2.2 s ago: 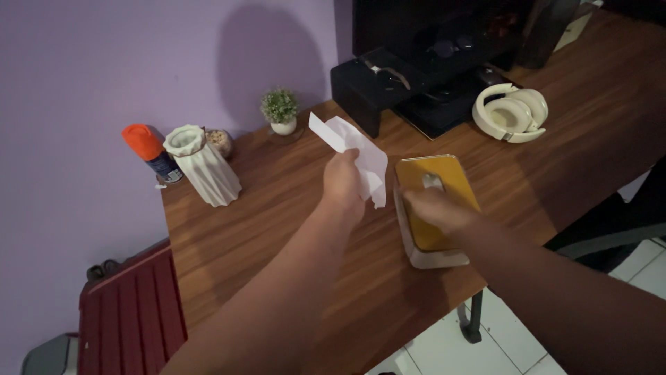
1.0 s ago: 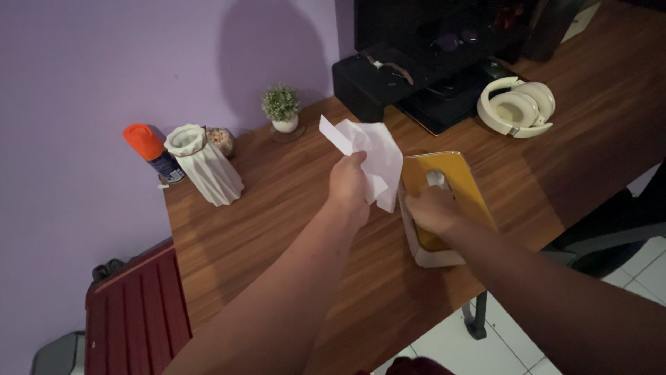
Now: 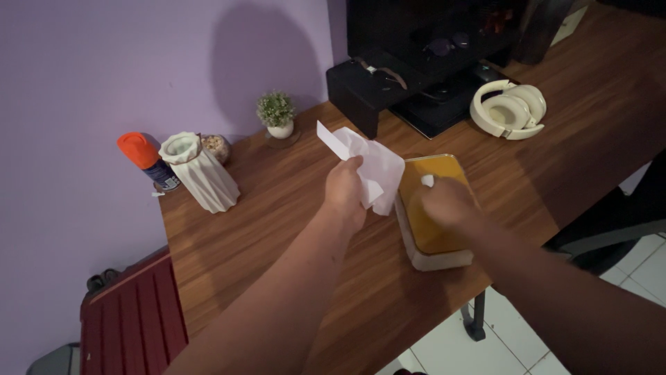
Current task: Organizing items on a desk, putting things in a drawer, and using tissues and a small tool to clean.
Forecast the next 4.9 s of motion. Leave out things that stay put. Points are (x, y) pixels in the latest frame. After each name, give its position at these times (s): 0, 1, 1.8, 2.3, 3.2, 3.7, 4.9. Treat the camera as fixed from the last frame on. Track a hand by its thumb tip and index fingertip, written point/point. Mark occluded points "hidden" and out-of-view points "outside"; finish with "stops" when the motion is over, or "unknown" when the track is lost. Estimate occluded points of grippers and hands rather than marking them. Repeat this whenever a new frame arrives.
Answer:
bunch of white tissues: (373, 167) (379, 165) (384, 164) (382, 164) (388, 152) (362, 146) (370, 158)
left hand: (358, 158)/(364, 156) (366, 156)/(374, 156) (374, 155)/(380, 155) (379, 153)/(385, 152) (383, 137)/(395, 140) (348, 134)/(364, 132) (350, 137)/(364, 137)
right hand: (420, 190)/(431, 199) (439, 194)/(451, 193) (445, 163)/(454, 165) (477, 132)/(477, 136) (526, 37)/(523, 37) (560, 66)/(567, 60) (436, 128)/(438, 132)

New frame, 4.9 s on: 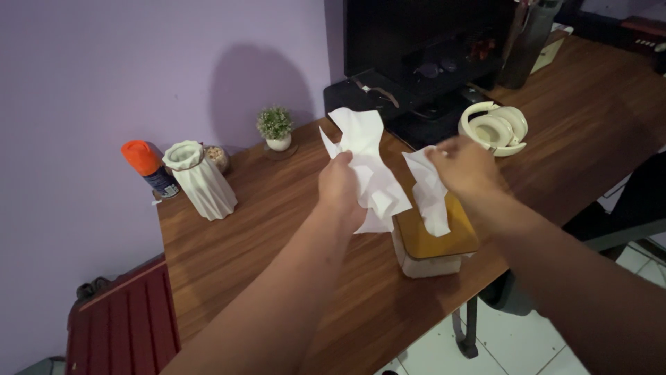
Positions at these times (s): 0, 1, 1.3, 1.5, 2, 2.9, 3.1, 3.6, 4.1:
bunch of white tissues: (368, 173) (391, 166) (384, 183) (392, 187) (360, 161) (310, 170) (300, 171) (297, 148) (288, 149)
tissue box with wooden lid: (431, 228) (431, 228) (431, 228) (431, 228) (431, 228) (381, 184) (355, 152) (332, 122) (324, 115)
left hand: (350, 153)/(363, 154) (373, 143)/(387, 147) (347, 131)/(379, 126) (360, 141)/(384, 141) (334, 139)/(349, 143) (280, 149)/(296, 149) (269, 150)/(284, 149) (271, 135)/(282, 137) (265, 137)/(279, 139)
right hand: (430, 146)/(432, 149) (409, 110)/(411, 115) (368, 126)/(360, 148) (376, 130)/(362, 159) (518, 142)/(506, 139) (425, 190)/(421, 184) (394, 160)/(390, 150) (352, 131)/(349, 132) (337, 134)/(327, 143)

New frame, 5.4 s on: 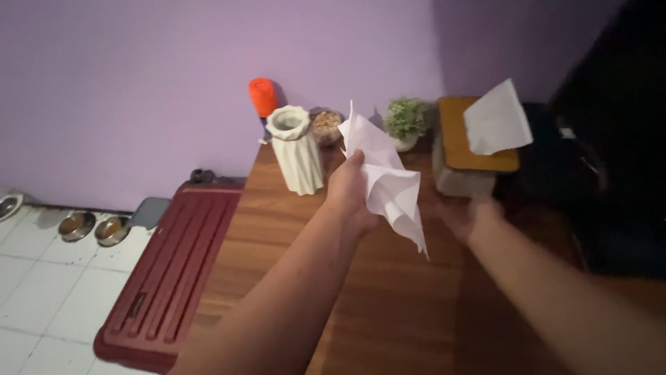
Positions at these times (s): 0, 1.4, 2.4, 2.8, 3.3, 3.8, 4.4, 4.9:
bunch of white tissues: (385, 177) (307, 178) (321, 173) (319, 171) (322, 174) (306, 174) (298, 174) (300, 173)
white ribbed vase: (297, 151) (362, 136) (363, 113) (361, 110) stops
left hand: (360, 152)/(381, 153) (275, 149)/(306, 150) (294, 147)/(322, 150) (295, 147)/(322, 150) (296, 148)/(321, 151) (279, 150)/(308, 155) (271, 152)/(301, 155) (272, 154)/(300, 157)
right hand: (472, 179)/(456, 175) (351, 133)/(374, 113) (353, 109)/(382, 94) (364, 131)/(390, 113) (386, 194)/(400, 164) (350, 120)/(392, 100) (344, 111)/(373, 97) (342, 108)/(369, 91)

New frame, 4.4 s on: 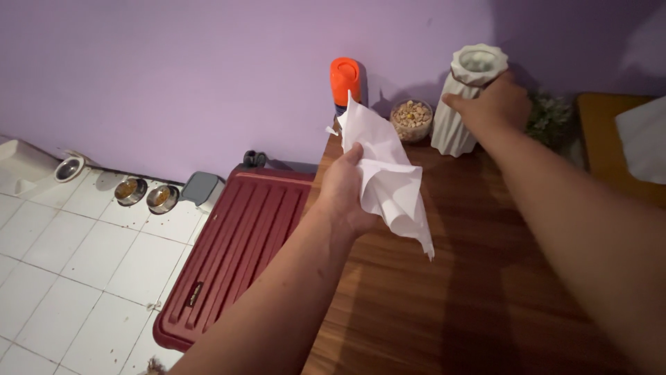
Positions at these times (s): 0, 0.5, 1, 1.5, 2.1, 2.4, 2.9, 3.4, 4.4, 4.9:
bunch of white tissues: (387, 174) (389, 173) (395, 173) (477, 208) outside outside outside (659, 306) outside outside
left hand: (361, 146)/(391, 150) (361, 147)/(389, 153) (370, 146)/(402, 153) (451, 154)/(502, 169) outside outside outside (631, 277)/(633, 278) outside outside
right hand: (445, 100)/(486, 84) (444, 95)/(481, 76) (446, 117)/(487, 88) (546, 174)/(458, 179) outside outside outside outside outside outside

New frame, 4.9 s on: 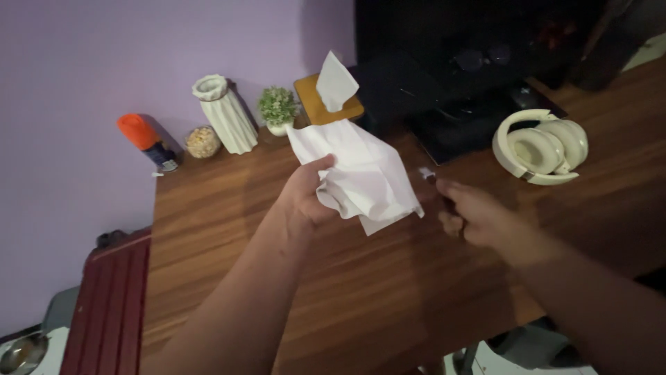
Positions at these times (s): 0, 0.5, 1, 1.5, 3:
bunch of white tissues: (360, 173) (356, 179) (354, 164) (337, 140) (332, 143)
wristwatch with brown strap: (432, 182) (436, 221) (441, 223) (433, 205) (433, 205)
small thin metal tool: (407, 92) (407, 92) (407, 92) (407, 92) (381, 99)
left hand: (333, 158)/(352, 166) (328, 165)/(347, 170) (327, 150)/(345, 154) (309, 128)/(328, 132) (318, 138)/(327, 142)
right hand: (442, 186)/(435, 192) (443, 228)/(442, 235) (442, 222)/(466, 228) (422, 83)/(424, 86) (386, 106)/(383, 112)

